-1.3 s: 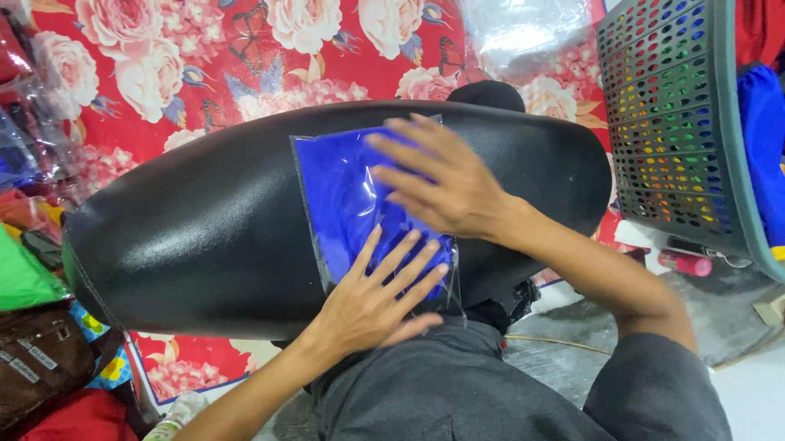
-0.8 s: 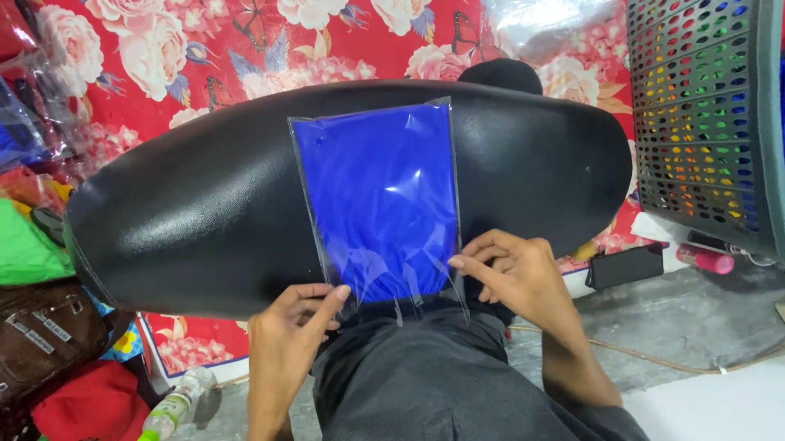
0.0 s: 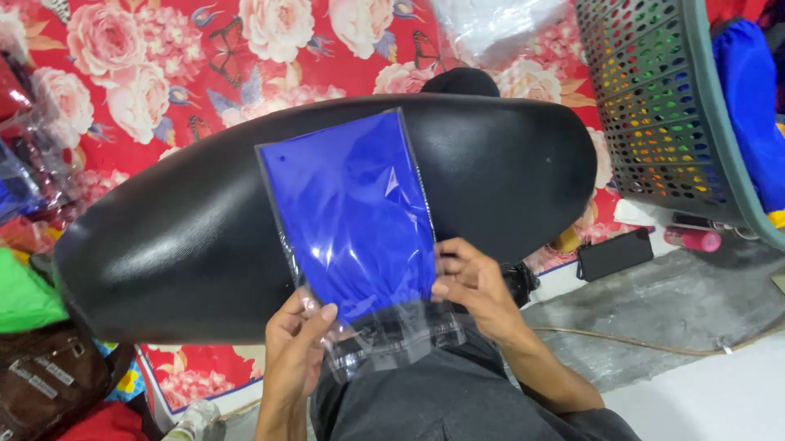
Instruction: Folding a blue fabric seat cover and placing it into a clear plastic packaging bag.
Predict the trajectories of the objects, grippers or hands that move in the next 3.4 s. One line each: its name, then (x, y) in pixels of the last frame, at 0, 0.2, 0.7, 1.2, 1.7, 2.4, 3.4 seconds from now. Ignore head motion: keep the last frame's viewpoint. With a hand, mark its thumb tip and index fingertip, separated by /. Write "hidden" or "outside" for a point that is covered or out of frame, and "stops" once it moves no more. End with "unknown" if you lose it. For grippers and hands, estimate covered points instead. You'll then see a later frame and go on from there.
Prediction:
blue seat cover in clear plastic bag: (353, 227) (355, 228) (474, 151) outside outside hidden outside
left hand: (334, 308)/(314, 326) (340, 314)/(325, 326) (372, 321)/(376, 287) (347, 129)/(346, 114) outside outside outside
right hand: (431, 283)/(426, 255) (422, 286)/(411, 264) (531, 214)/(564, 230) (646, 17)/outside outside (108, 75)/(112, 88) (117, 154)/(123, 154)

